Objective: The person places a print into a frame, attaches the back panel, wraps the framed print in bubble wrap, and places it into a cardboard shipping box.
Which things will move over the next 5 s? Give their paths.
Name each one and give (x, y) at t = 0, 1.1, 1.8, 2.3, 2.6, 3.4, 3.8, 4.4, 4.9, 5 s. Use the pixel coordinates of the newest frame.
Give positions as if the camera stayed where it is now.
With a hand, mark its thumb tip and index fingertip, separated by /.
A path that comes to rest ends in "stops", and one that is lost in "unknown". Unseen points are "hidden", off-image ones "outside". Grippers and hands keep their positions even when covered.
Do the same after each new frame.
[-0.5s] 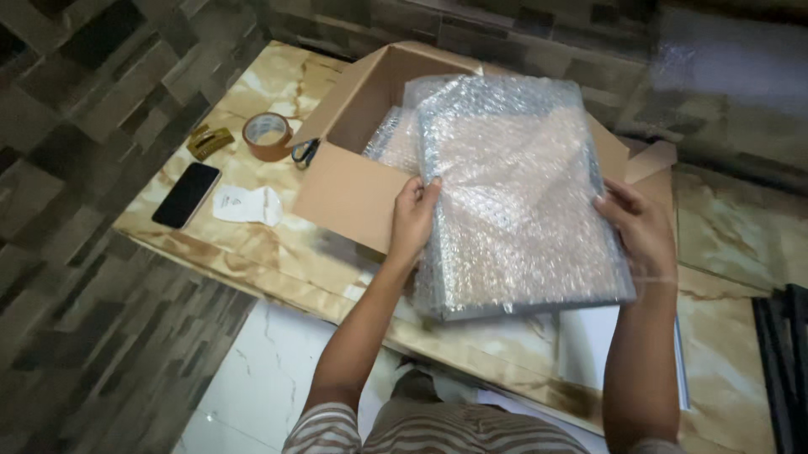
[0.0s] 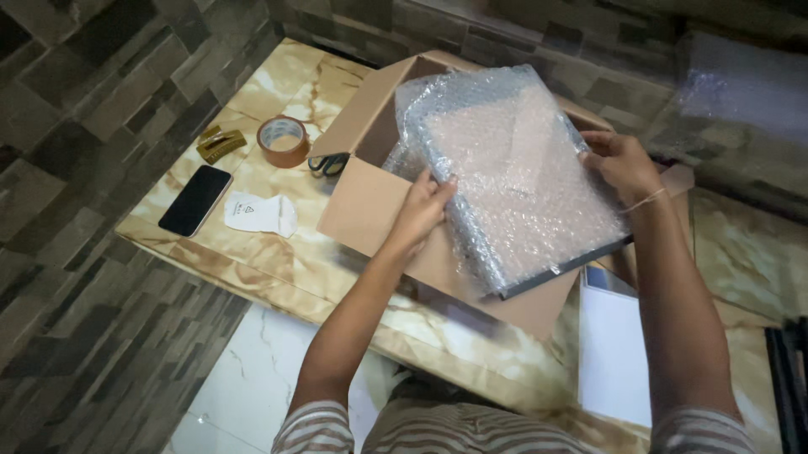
bubble-wrapped framed print: (515, 183) (448, 171) (447, 204) (439, 196) (437, 200) (446, 193) (448, 198) (451, 198) (455, 201) (455, 203)
open cardboard shipping box: (436, 208) (436, 208) (436, 208) (436, 208) (436, 208) (436, 208) (447, 217) stops
left hand: (455, 181)/(430, 165) (429, 178)/(422, 199) (439, 202)/(433, 209) (420, 173)/(422, 183) (415, 171)/(424, 185) (427, 180)/(448, 193) (412, 212)/(408, 214) (419, 230)/(414, 230) (389, 230)/(377, 225) (382, 237)/(371, 235)
right hand: (581, 156)/(577, 138) (483, 122)/(481, 107) (468, 154)/(474, 151) (466, 158)/(471, 149) (456, 168)/(456, 157) (448, 235)/(438, 220) (442, 255)/(443, 252) (456, 257)/(440, 251) (470, 259)/(449, 255) (482, 259)/(470, 260)

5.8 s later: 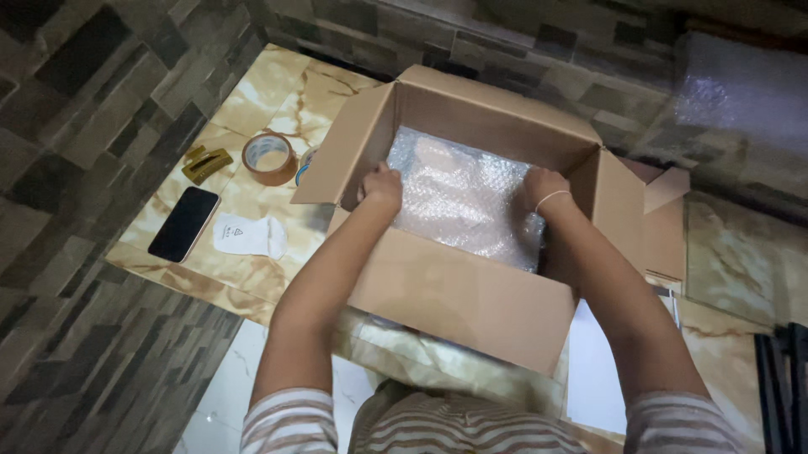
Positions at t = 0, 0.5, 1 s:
right hand: (524, 189)/(533, 181) (515, 188)/(520, 170) (534, 225)/(533, 216)

